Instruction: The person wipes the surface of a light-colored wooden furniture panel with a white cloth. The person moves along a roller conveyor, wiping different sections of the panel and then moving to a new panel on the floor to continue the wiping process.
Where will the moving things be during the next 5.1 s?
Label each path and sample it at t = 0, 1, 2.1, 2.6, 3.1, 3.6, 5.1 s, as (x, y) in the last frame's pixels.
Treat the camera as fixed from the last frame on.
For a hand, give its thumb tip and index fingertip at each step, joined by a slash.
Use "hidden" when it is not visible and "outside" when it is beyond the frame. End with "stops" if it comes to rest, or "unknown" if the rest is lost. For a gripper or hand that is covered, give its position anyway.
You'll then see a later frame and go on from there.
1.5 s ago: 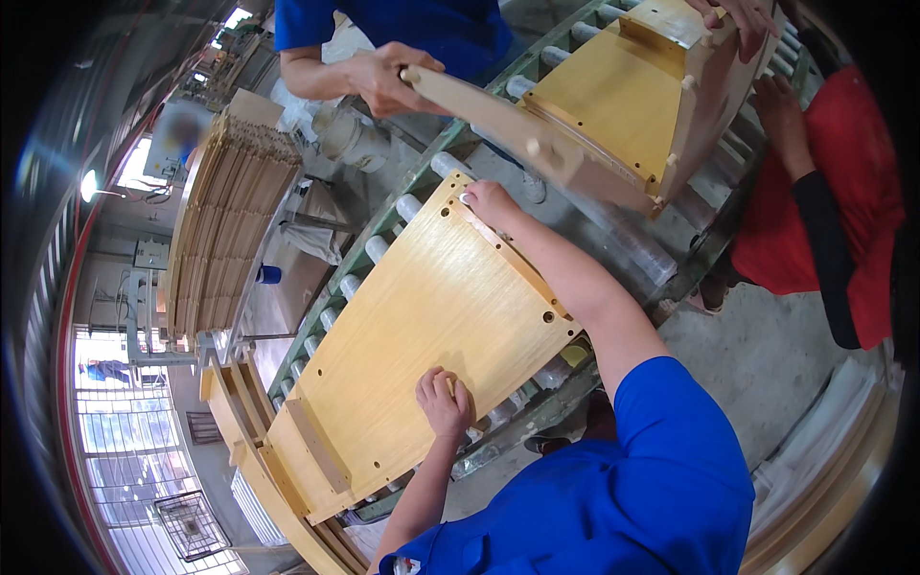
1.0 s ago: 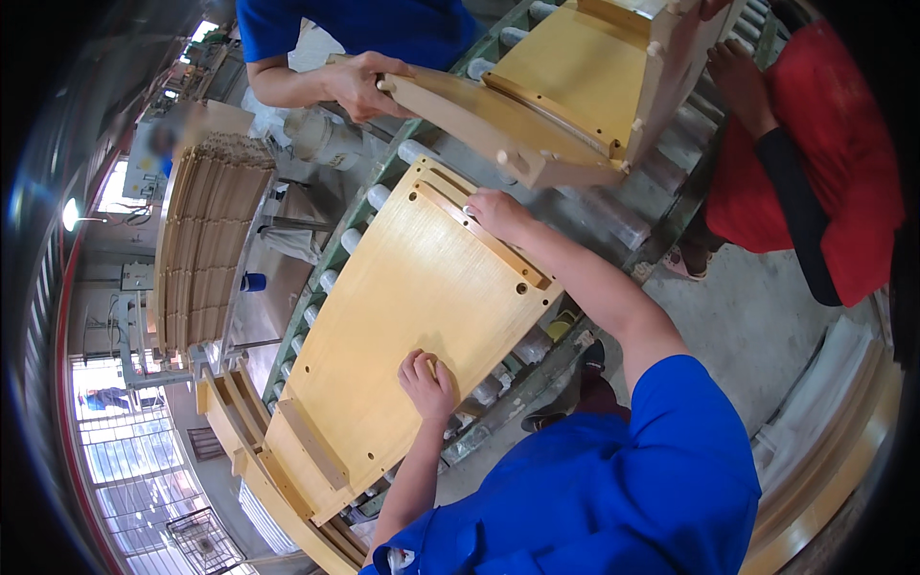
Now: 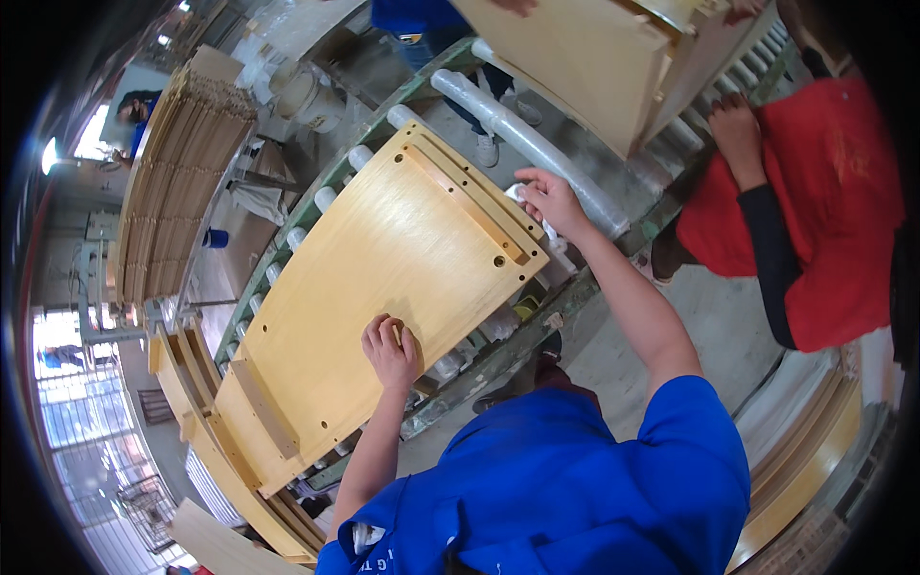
small, nearly empty white glue bag: (519, 194) (420, 128) (453, 154) (474, 175) (491, 189) (537, 237) (374, 452)
left hand: (405, 330)/(397, 323) (413, 333)/(401, 322) (409, 330)/(399, 321) (409, 329)/(399, 320) (408, 328)/(400, 321) (406, 327)/(399, 320) (392, 464)/(390, 450)
right hand: (520, 190)/(516, 184) (415, 122)/(418, 123) (449, 151)/(453, 154) (472, 170)/(476, 173) (488, 185)/(492, 186) (535, 233)/(538, 234) (378, 456)/(369, 457)

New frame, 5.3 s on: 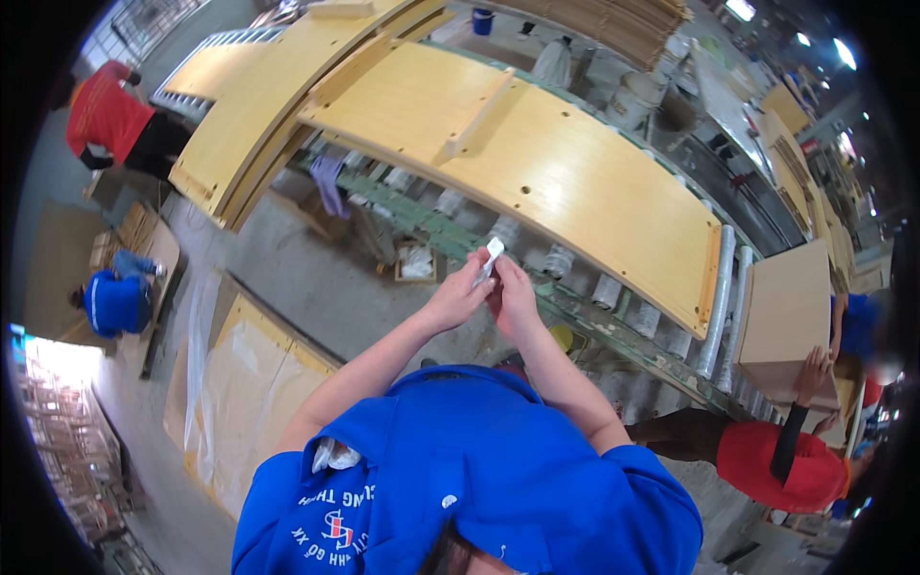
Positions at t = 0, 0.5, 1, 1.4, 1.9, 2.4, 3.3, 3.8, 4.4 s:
small, nearly empty white glue bag: (494, 250) (449, 219) (456, 123) (485, 115) (517, 110) (524, 109) (509, 87) (485, 119) (465, 154)
left hand: (488, 280)/(489, 260) (444, 237)/(444, 226) (451, 132)/(459, 141) (481, 123)/(483, 150) (430, 120)/(433, 115) stops
right hand: (502, 259)/(482, 253) (452, 229)/(441, 222) (459, 135)/(446, 133) (490, 120)/(480, 117) (521, 107)/(522, 106) (527, 109)/(530, 106) (510, 87)/(509, 91) (489, 120)/(487, 123) (470, 157)/(470, 160)

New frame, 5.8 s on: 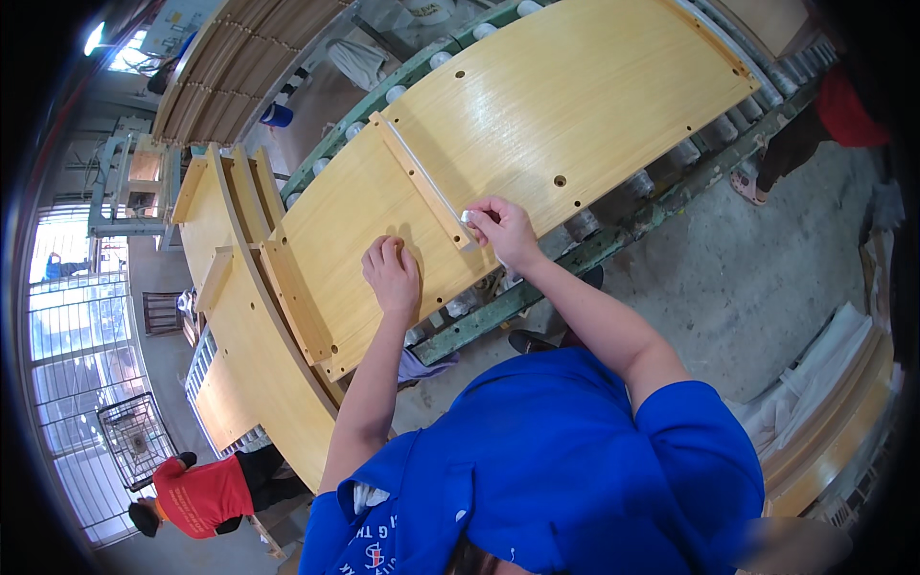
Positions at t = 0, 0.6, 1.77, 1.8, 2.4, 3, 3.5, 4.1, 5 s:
small, nearly empty white glue bag: (469, 217) (480, 237) (468, 175) (461, 165) (405, 116) (408, 121) (437, 156) (474, 215) (480, 221)
right hand: (472, 215)/(468, 214) (483, 240)/(485, 235) (465, 178)/(463, 179) (458, 165)/(456, 165) (400, 113)/(403, 113) (405, 118)/(408, 118) (434, 154)/(436, 153) (474, 210)/(476, 209) (482, 218)/(483, 215)

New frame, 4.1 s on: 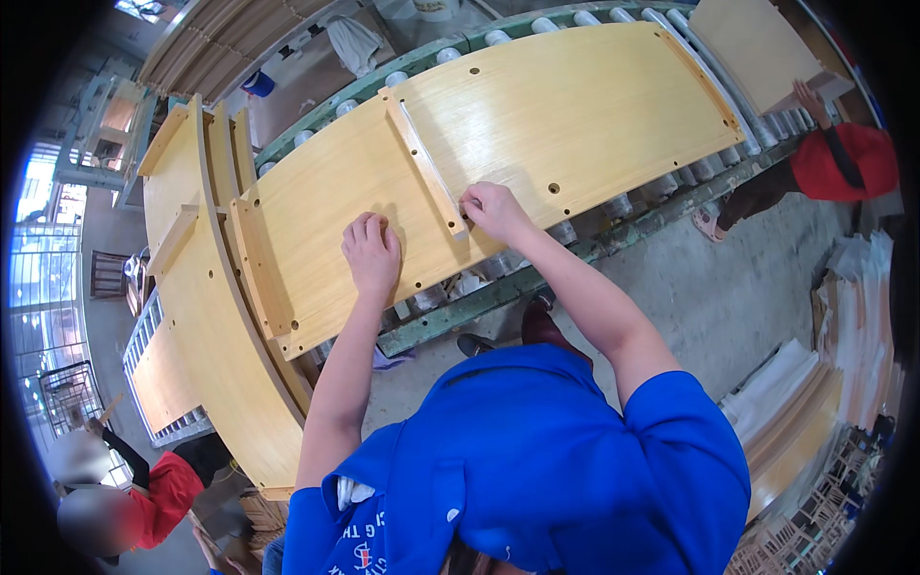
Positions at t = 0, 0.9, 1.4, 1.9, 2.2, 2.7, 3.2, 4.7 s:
small, nearly empty white glue bag: (464, 208) (471, 213) (484, 217) (474, 214) (466, 209) (497, 201) (524, 290) (493, 241)
left hand: (388, 230)/(383, 221) (389, 229)/(384, 221) (393, 226)/(386, 219) (408, 269)/(398, 259) (443, 354)/(434, 348) (497, 419)/(496, 421) (507, 408)/(505, 405) (581, 356)/(583, 352)
right hand: (465, 204)/(466, 203) (471, 212)/(473, 209) (482, 217)/(483, 214) (472, 220)/(473, 216) (466, 213)/(467, 211) (498, 208)/(498, 206) (556, 305)/(544, 301) (469, 294)/(473, 285)

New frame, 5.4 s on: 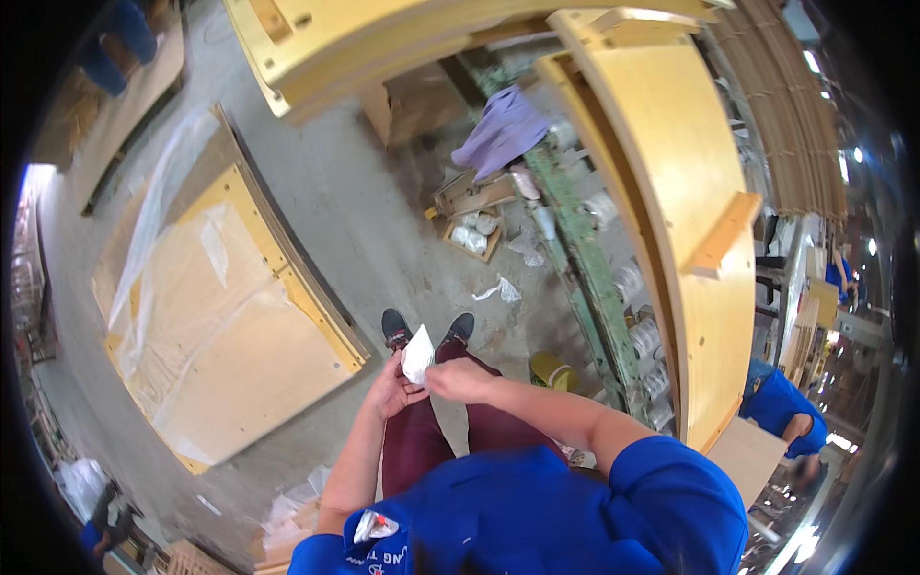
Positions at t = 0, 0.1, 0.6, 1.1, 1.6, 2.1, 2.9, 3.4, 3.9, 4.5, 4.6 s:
full white glue bag: (417, 356) (414, 366) (447, 354) (530, 399) (575, 412) (583, 461) (588, 445) (586, 390) (582, 345) stops
small thin knife blade: hidden hidden hidden hidden hidden hidden (609, 414) (601, 448) (636, 362) (614, 334) (613, 334)
left hand: (398, 350)/(419, 358) (396, 352)/(418, 359) (437, 294)/(468, 323) (554, 391)/(545, 376) (583, 416)/(575, 393) (592, 444)/(593, 436) (603, 439)/(591, 422) (599, 382)/(587, 371) (597, 321)/(592, 331) (590, 310)/(589, 327) (587, 310)/(587, 327)
right hand: (431, 382)/(437, 377) (419, 407)/(427, 401) (500, 372)/(520, 349) (555, 373)/(547, 379) (601, 421)/(607, 417) (610, 410)/(614, 408) (612, 411)/(614, 407) (600, 450)/(601, 446) (636, 373)/(641, 367) (617, 349)/(623, 333) (615, 349)/(621, 332)

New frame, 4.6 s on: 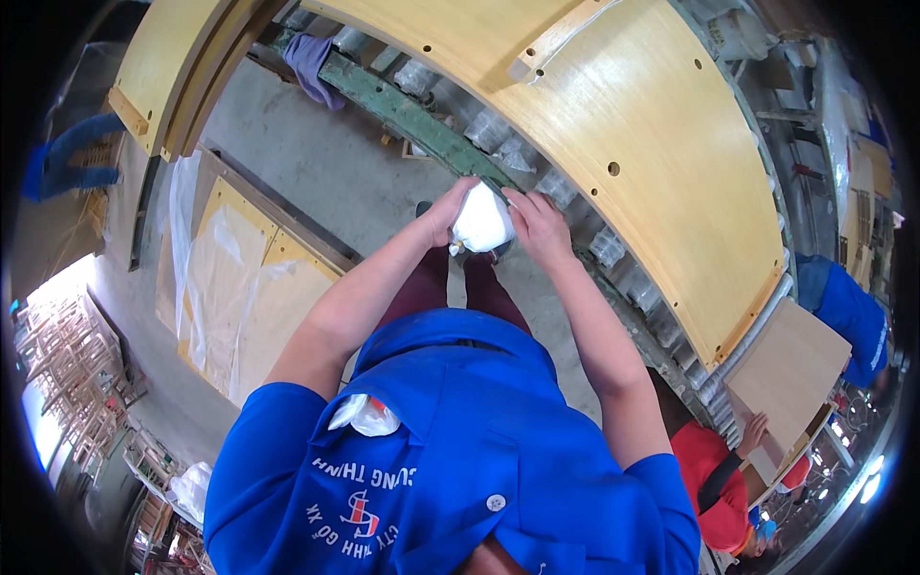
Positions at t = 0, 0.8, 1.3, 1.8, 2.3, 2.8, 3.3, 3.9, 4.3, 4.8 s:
full white glue bag: (482, 220) (481, 220) (478, 220) (478, 220) (476, 220) (479, 220) (475, 242) (462, 249) (465, 223) (460, 227)
small thin knife blade: (500, 196) (494, 191) (491, 188) (492, 189) (498, 200) (512, 219) (540, 210) (551, 226) (542, 239) (539, 224)
left hand: (475, 178)/(493, 196) (471, 179)/(489, 195) (470, 178)/(487, 195) (474, 175)/(488, 195) (476, 173)/(486, 196) (478, 174)/(489, 196) (480, 218)/(491, 228) (484, 223)/(484, 236) (497, 191)/(486, 214) (490, 194)/(482, 216)
right hand: (515, 212)/(508, 191) (512, 206)/(504, 188) (509, 208)/(500, 189) (510, 216)/(503, 196) (513, 222)/(507, 204) (530, 242)/(524, 222) (544, 245)/(536, 232) (546, 250)/(554, 249) (542, 248)/(545, 221) (540, 243)/(542, 215)

